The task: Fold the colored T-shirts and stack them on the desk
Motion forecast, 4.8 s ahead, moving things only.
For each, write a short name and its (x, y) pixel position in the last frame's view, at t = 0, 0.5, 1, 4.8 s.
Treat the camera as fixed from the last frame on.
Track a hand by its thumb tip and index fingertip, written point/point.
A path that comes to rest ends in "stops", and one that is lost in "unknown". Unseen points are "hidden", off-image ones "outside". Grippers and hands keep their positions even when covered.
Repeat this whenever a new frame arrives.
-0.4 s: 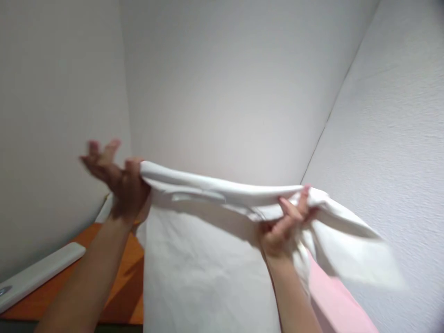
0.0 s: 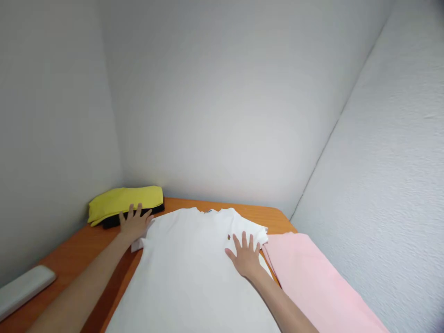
left hand: (153, 216)/(152, 211) (163, 216)/(162, 208) (175, 223)/(173, 213) unknown
right hand: (228, 248)/(235, 234) (228, 241)/(236, 230) (238, 229)/(246, 221) (206, 233)/(209, 223)

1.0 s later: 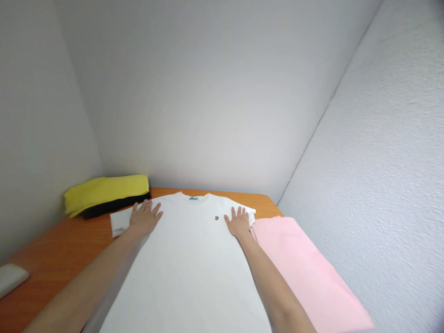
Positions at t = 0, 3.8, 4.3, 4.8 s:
white T-shirt: (189, 264) hidden hidden (194, 278)
right hand: (226, 216)/(235, 208) (195, 221)/(198, 211) (197, 247)/(202, 226) (196, 241)/(204, 224)

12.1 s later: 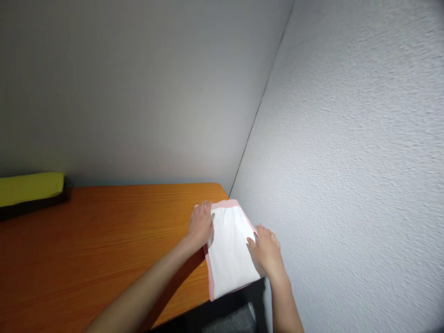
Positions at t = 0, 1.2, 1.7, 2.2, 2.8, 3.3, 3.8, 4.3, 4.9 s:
yellow T-shirt: (28, 188) outside outside (96, 264) (109, 287) (124, 294) outside (77, 329) (83, 262)
left hand: (213, 221)/(213, 206) (61, 194)/(33, 184) outside (42, 308)/(74, 296) (59, 278)/(96, 282) outside/(108, 303) unknown

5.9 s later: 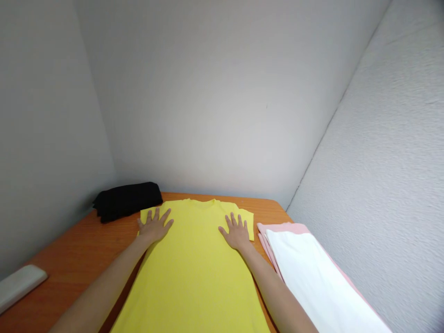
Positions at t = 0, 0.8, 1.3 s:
left hand: (173, 220)/(169, 210) (176, 221)/(172, 212) (183, 253)/(181, 236)
right hand: (219, 228)/(227, 216) (221, 228)/(228, 216) (209, 278)/(219, 251)

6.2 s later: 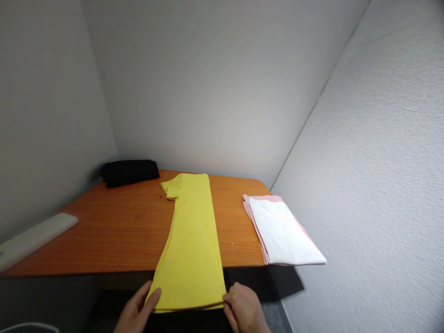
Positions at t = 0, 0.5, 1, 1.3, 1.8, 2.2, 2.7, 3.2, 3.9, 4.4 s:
yellow T-shirt: (191, 242) (190, 229) (189, 220) (188, 215) (187, 208) (193, 213) (198, 206) (200, 199) stops
right hand: (229, 300)/(222, 305) (200, 221)/(200, 213) (174, 201)/(184, 186) (176, 195)/(183, 185) unknown

